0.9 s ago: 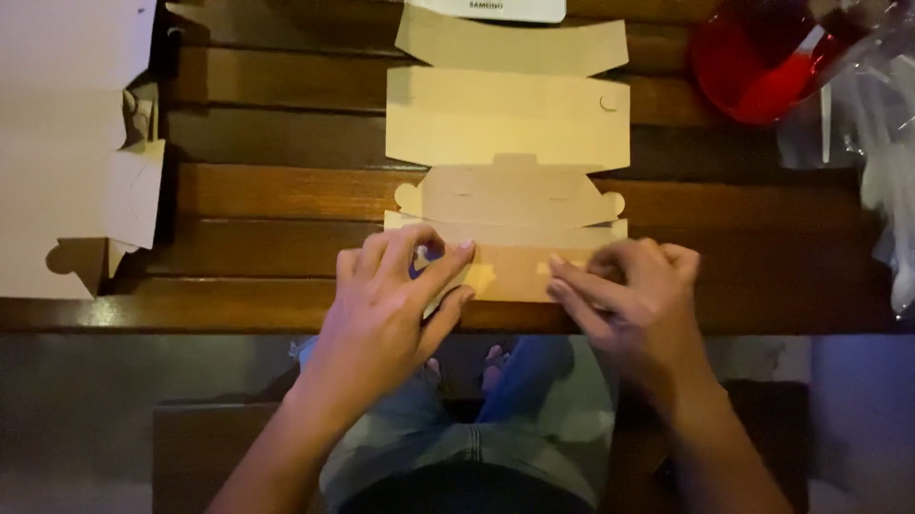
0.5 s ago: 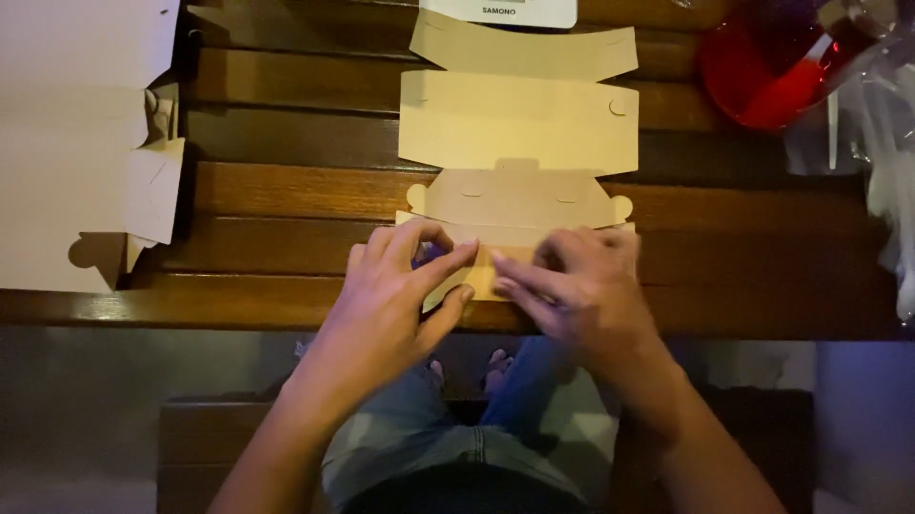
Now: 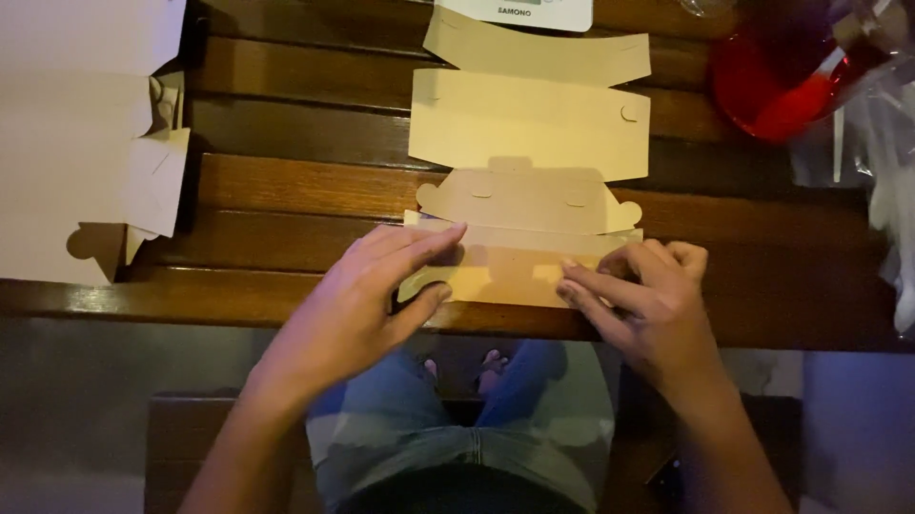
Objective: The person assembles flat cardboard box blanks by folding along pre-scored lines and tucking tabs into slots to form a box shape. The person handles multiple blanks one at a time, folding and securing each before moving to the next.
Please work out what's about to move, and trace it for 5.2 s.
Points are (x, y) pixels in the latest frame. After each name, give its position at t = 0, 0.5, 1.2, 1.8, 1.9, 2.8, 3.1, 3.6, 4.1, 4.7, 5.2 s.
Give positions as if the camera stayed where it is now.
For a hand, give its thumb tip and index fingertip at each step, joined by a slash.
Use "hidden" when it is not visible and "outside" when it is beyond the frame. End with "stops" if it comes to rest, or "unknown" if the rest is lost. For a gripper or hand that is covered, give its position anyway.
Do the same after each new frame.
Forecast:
left hand: (447, 297)/(463, 231) (447, 298)/(455, 202) (458, 291)/(472, 258) (467, 295)/(465, 206) (469, 294)/(466, 208) (466, 301)/(468, 209) (465, 298)/(469, 210) (458, 299)/(462, 203) (453, 300)/(468, 201) (451, 300)/(461, 199) (453, 305)/(457, 196)
right hand: (567, 294)/(562, 273) (490, 303)/(485, 262) (561, 302)/(559, 265) (477, 282)/(461, 249) (481, 286)/(473, 252) (486, 283)/(474, 258) (600, 301)/(593, 271) (496, 291)/(488, 262) (511, 296)/(502, 265) (572, 302)/(567, 269) (524, 297)/(513, 268)

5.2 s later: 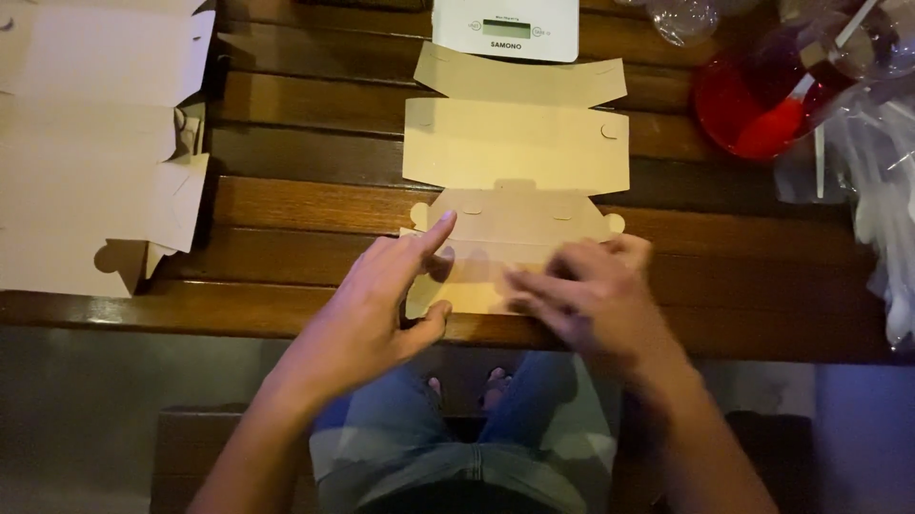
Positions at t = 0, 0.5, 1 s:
right hand: (519, 309)/(507, 281) (475, 301)/(468, 272) (575, 312)/(571, 281)

